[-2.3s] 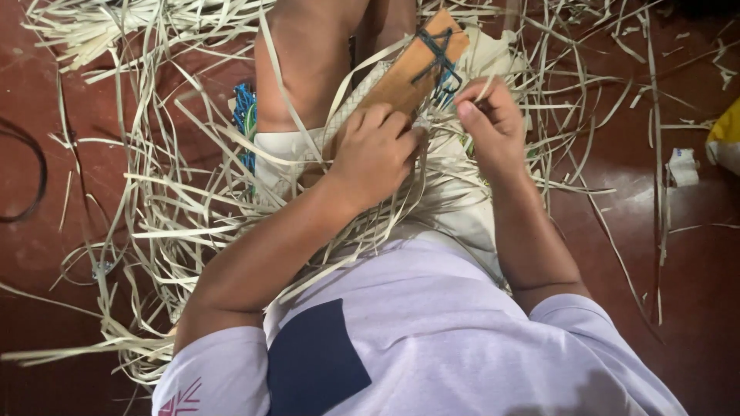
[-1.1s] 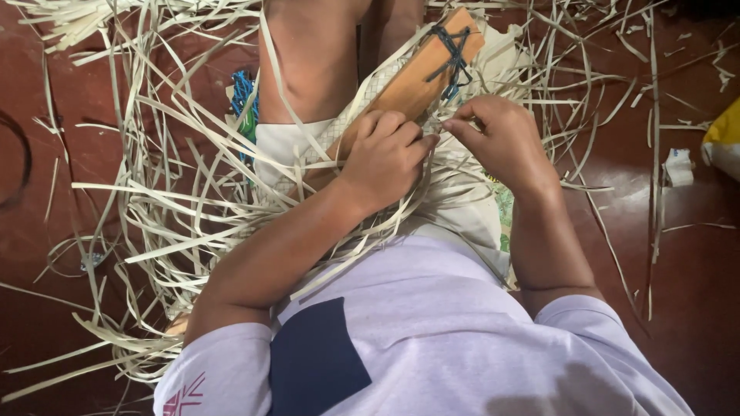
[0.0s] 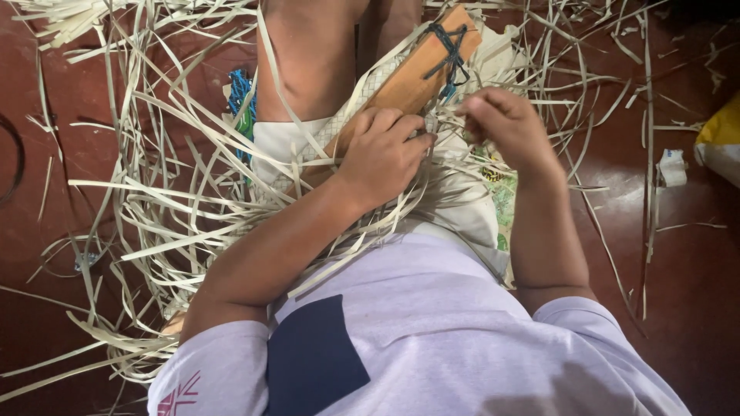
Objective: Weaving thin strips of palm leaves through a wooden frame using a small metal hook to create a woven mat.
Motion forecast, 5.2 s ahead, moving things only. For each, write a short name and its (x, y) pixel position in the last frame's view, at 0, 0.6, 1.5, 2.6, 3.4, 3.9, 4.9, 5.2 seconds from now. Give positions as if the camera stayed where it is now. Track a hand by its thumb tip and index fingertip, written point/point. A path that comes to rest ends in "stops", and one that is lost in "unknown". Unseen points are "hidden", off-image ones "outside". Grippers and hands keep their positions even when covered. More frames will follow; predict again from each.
wooden frame tied with dark cord: (410, 81) (411, 82) (409, 82) (418, 65) (420, 58) (418, 56) (428, 46) (419, 60)
left hand: (427, 144)/(434, 136) (427, 147)/(431, 137) (420, 157)/(432, 145) (422, 114)/(422, 108) (429, 113)/(425, 106) (427, 117)/(420, 114) (415, 108)/(427, 79) (427, 122)/(415, 116)
right hand: (472, 103)/(461, 114) (450, 125)/(443, 124) (440, 123)/(440, 123) (442, 124)/(438, 122) (440, 121)/(438, 117) (433, 118)/(430, 115) stops

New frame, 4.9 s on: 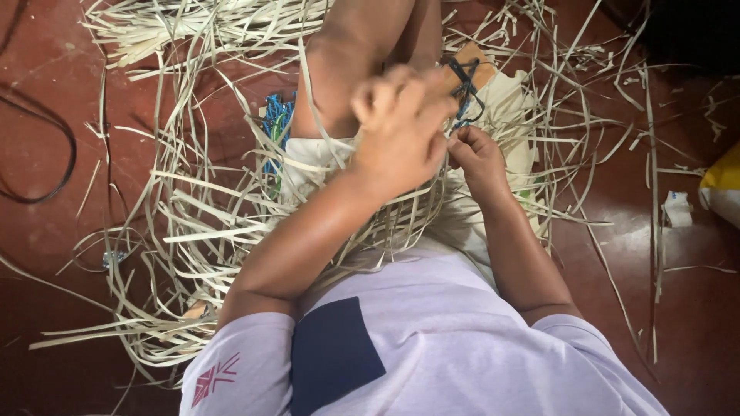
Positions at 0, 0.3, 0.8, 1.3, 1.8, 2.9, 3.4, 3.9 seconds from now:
wooden frame tied with dark cord: (453, 76) (442, 89) (445, 90) (446, 89) (444, 91) (430, 100) (447, 87) (438, 102)
partly woven palm mat with loose strips: (402, 208) (402, 207) (403, 206) (406, 205) (410, 201) (409, 213) (405, 188) (404, 193)
small metal hook with red handle: hidden hidden hidden hidden hidden (499, 147) (443, 105) hidden
left hand: (437, 130)/(451, 105) (445, 144)/(434, 138) (441, 142)/(432, 138) (443, 141)/(432, 136) (441, 140)/(438, 132) (480, 148)/(469, 138) (432, 113)/(439, 102) (414, 135)/(407, 140)
right hand: (453, 145)/(451, 148) (451, 144)/(448, 145) (449, 144)/(447, 144) (450, 141)/(446, 142) (576, 86)/(597, 70) (472, 156)/(474, 169) (481, 124)/(482, 128) (450, 143)/(450, 144)

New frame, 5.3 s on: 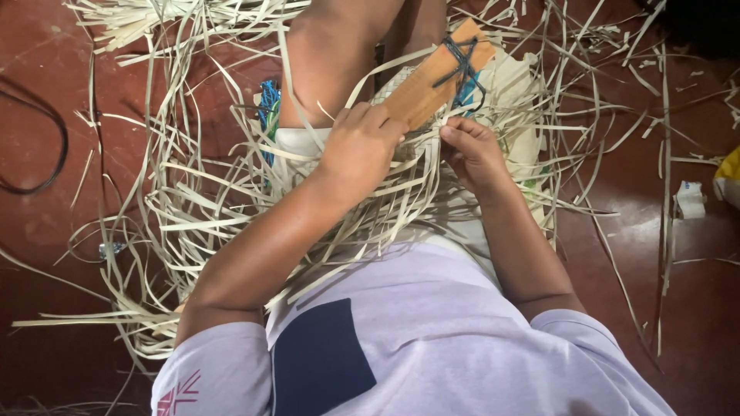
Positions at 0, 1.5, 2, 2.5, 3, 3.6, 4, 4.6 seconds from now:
wooden frame tied with dark cord: (421, 92) (423, 88) (426, 92) (426, 92) (433, 89) (430, 93) (434, 95) (436, 99)
partly woven palm mat with loose strips: (395, 185) (396, 189) (388, 182) (393, 202) (401, 183) (398, 186) stops
small metal hook with red handle: (407, 134) hidden hidden (437, 145) (410, 136) (401, 141) (411, 141) (413, 143)
left hand: (406, 125)/(395, 135) (404, 135)/(402, 132) (379, 149)/(381, 146) (398, 144)/(399, 128) (400, 149)/(400, 136) (395, 139)/(383, 140) (410, 137)/(391, 143) (413, 134)/(393, 142)
right hand: (445, 130)/(448, 131) (439, 130)/(438, 134) (436, 131)/(434, 132) (453, 133)/(454, 130) (455, 140)/(458, 132) (445, 143)/(447, 138) stops

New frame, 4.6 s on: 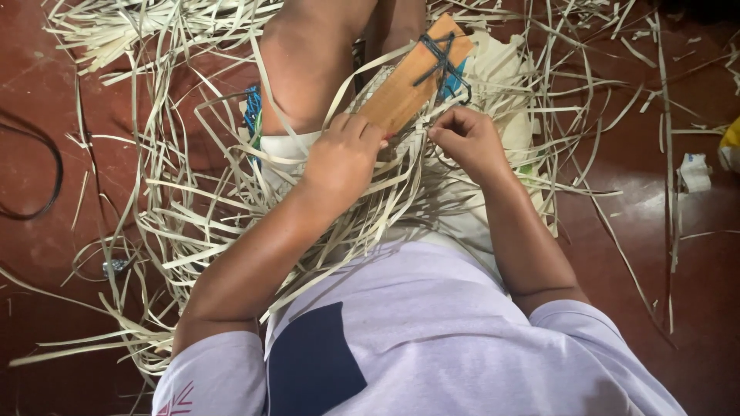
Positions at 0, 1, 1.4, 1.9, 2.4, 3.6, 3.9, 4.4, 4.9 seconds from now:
wooden frame tied with dark cord: (401, 92) (398, 94) (409, 71) (408, 59) (405, 57) (396, 97) stops
left hand: (391, 128)/(373, 138) (390, 134)/(376, 140) (406, 115)/(418, 91) (412, 113)/(414, 108) (425, 112)/(423, 102) (370, 150)/(365, 142) (370, 150)/(365, 144) (368, 147)/(369, 142) (369, 142)/(373, 139)
right hand: (434, 136)/(434, 134) (432, 128)/(434, 127) (431, 128)/(433, 128) (431, 125)/(434, 123) (432, 114)/(432, 113) (429, 116)/(432, 115) (430, 115)/(436, 107) (426, 114)/(424, 115) (433, 110)/(430, 121)

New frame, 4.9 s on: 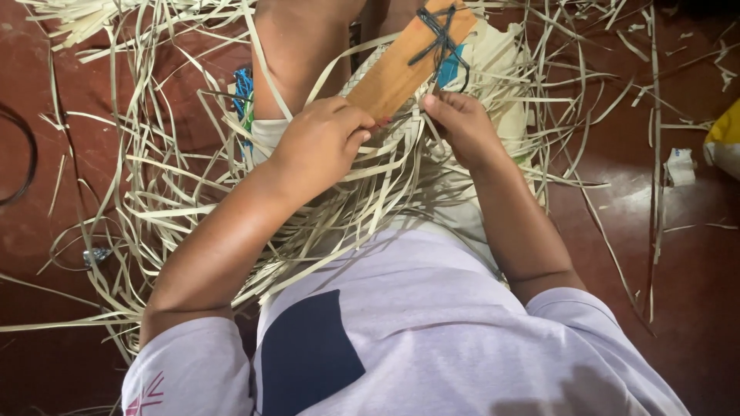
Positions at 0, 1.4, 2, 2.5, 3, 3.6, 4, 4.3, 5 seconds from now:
small metal hook with red handle: (386, 120) (288, 94) (348, 119) (370, 125) (399, 116) (393, 104) (391, 104) (390, 100) (394, 111)
left hand: (365, 130)/(369, 127) (253, 105)/(269, 95) (306, 135)/(325, 126) (366, 128)/(371, 103) (393, 134)/(372, 128) (385, 124)/(371, 128) (380, 129)/(373, 125) (379, 126)/(370, 126) (372, 135)/(372, 130)
right hand: (430, 99)/(427, 111) (430, 104)/(430, 110) (380, 118)/(380, 107) (466, 103)/(466, 101) (433, 118)/(435, 105) (437, 115)/(434, 104) (434, 118)/(430, 108) (433, 115)/(428, 109) (438, 120)/(440, 115)

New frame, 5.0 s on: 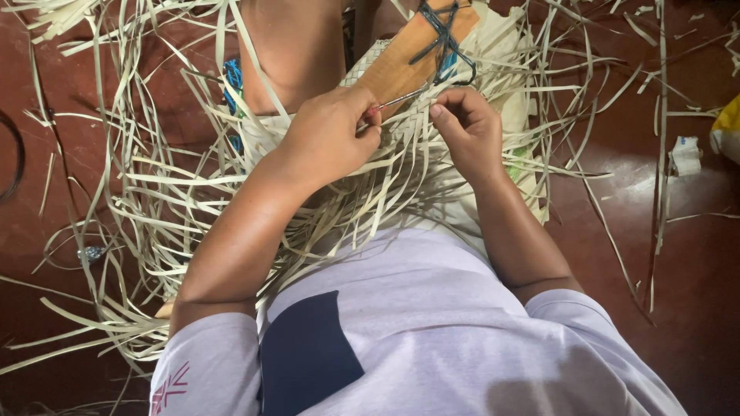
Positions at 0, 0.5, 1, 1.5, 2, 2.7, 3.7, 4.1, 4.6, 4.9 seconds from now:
small metal hook with red handle: (391, 103) (432, 109) (430, 111) (413, 107) (410, 109) (399, 110) (378, 116) (384, 97) (392, 104) (375, 90)
left hand: (369, 128)/(369, 123) (432, 133)/(407, 111) (417, 123)/(405, 113) (387, 117)/(390, 104) (382, 130)/(390, 110) (376, 130)/(376, 115) (360, 118)/(350, 120) (368, 125)/(356, 117) (372, 127)/(362, 123) (369, 119)/(354, 113)
right hand: (437, 112)/(439, 106) (436, 106)/(435, 106) (441, 104)/(440, 99) (442, 104)/(437, 107) (438, 95)/(438, 108) (437, 105)/(439, 105) (420, 116)/(440, 96) (451, 91)/(445, 100) (432, 109)/(430, 111) (435, 112)/(431, 113)

